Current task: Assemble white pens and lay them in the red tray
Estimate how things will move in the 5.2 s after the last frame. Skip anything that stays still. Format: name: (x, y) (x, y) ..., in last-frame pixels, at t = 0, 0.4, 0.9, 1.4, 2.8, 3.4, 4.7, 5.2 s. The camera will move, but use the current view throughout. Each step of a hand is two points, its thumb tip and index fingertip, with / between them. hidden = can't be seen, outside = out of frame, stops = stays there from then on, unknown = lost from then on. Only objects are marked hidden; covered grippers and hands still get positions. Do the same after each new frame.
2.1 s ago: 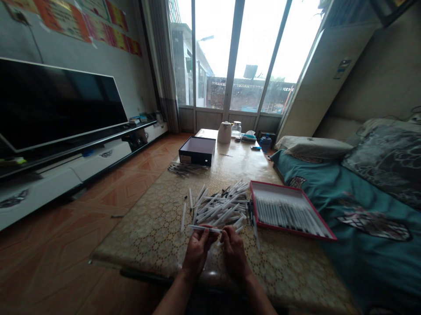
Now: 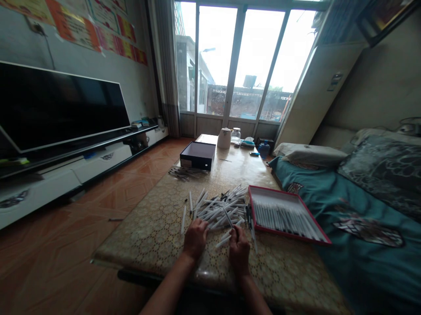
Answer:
white pen: (230, 220) (228, 221) (217, 225) (211, 230) (231, 218) (301, 218) hidden hidden
left hand: (207, 230)/(212, 226) (206, 222)/(204, 222) (198, 219)/(197, 221) (202, 221)/(201, 224) (211, 223)/(208, 217) (208, 223)/(208, 222) (216, 236)/(221, 237) (206, 236)/(214, 233)
right hand: (234, 231)/(231, 227) (232, 232)/(230, 228) (225, 232)/(221, 229) (223, 236)/(219, 233) (237, 222)/(235, 229) (300, 219)/(298, 221) (250, 220)/(248, 220) unknown

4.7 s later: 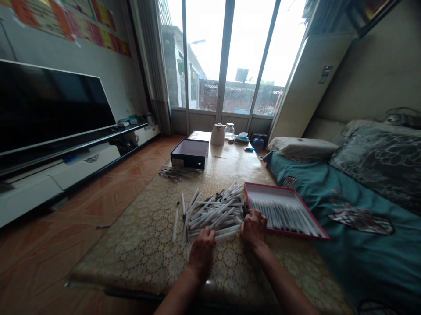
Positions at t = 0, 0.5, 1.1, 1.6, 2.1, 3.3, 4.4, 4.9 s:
white pen: hidden (219, 235) (219, 233) (202, 236) (202, 237) (198, 233) (199, 231) (201, 231)
left hand: (211, 242)/(217, 242) (201, 243)/(209, 238) (202, 237)/(197, 227) (202, 235)/(203, 233) (202, 237)/(203, 235) (199, 234)/(200, 231) (203, 231)/(201, 229) (204, 231)/(203, 229)

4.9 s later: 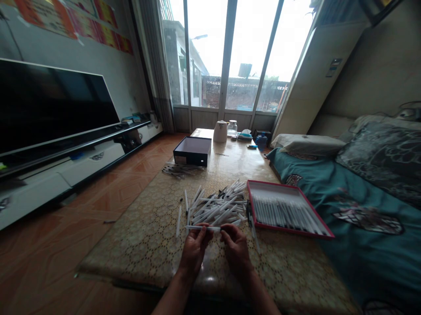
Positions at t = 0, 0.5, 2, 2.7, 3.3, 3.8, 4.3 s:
right hand: (222, 232)/(222, 229) (223, 230)/(223, 240) (223, 230)/(220, 239) stops

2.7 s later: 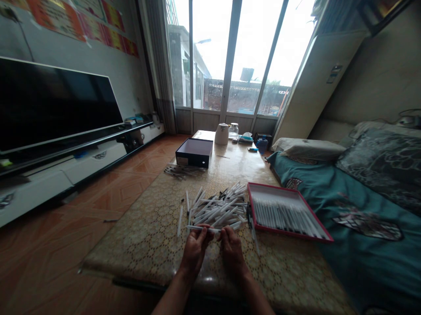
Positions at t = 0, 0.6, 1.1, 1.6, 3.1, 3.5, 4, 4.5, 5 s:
white pen: (205, 228) (205, 229) (205, 229) (204, 229) (231, 219) (229, 220) (226, 221) (214, 230) (214, 234)
left hand: (207, 229)/(207, 227) (209, 230)/(209, 227) (207, 228)/(207, 226) (206, 229)/(206, 227) (208, 211)/(213, 212) (210, 209)/(213, 210) (207, 207)/(209, 206) (200, 222)/(200, 220) (207, 230)/(207, 230)
right hand: (224, 231)/(221, 240) (224, 230)/(221, 240) (224, 230)/(220, 238) (224, 230)/(220, 239) (233, 229)/(231, 227) (233, 232)/(230, 228) (230, 234)/(227, 228) (223, 237)/(218, 237) (225, 239)/(220, 238)

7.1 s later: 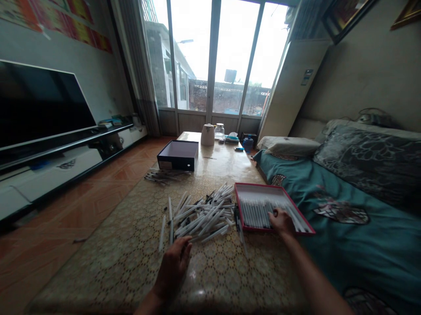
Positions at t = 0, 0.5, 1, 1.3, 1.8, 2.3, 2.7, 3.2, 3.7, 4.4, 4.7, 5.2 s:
white pen: hidden hidden hidden hidden hidden hidden hidden hidden (194, 236) (183, 238) stops
thin pen refill: hidden hidden hidden hidden hidden hidden hidden hidden hidden hidden (216, 194) (218, 238)
left hand: (190, 247)/(193, 240) (190, 247)/(194, 242) (190, 246)/(194, 243) (190, 247)/(193, 242) (190, 246)/(193, 242) (191, 246)/(194, 243) (186, 247)/(190, 241) (185, 247)/(189, 240) (204, 240)/(204, 237) (187, 237)/(187, 236) stops
right hand: (271, 212)/(273, 212) (276, 216)/(276, 214) (274, 208)/(273, 205) (263, 198)/(262, 198) (256, 197)/(256, 202) (239, 198)/(238, 200) (229, 210)/(225, 209) (230, 220)/(227, 222) (209, 244)/(206, 245) (211, 201)/(214, 201) (219, 203)/(219, 206) (229, 243)/(225, 243)

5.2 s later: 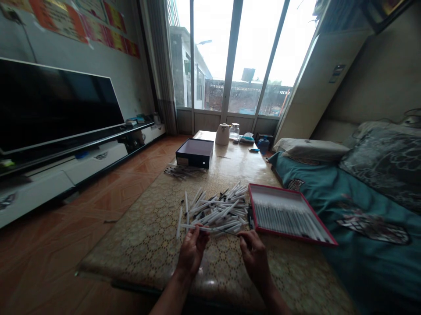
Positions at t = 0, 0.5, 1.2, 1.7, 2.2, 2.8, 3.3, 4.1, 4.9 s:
white pen: (196, 227) (197, 228) (200, 228) (197, 226) (198, 226) (199, 226) (201, 227) (204, 228) (205, 228)
left hand: (200, 228)/(200, 227) (200, 229)/(200, 227) (201, 229)/(201, 225) (199, 228)/(200, 225) (199, 228)/(200, 224) (205, 228)/(204, 226) (206, 229)/(204, 226) (209, 230)/(209, 227) (208, 230)/(208, 227)
right hand: (242, 238)/(238, 238) (236, 238)/(231, 238) (231, 223)/(224, 220) (225, 218)/(223, 217) (225, 216)/(222, 218) (228, 226)/(230, 228) (227, 234)/(226, 232) (224, 237)/(223, 234) (226, 233)/(223, 237)

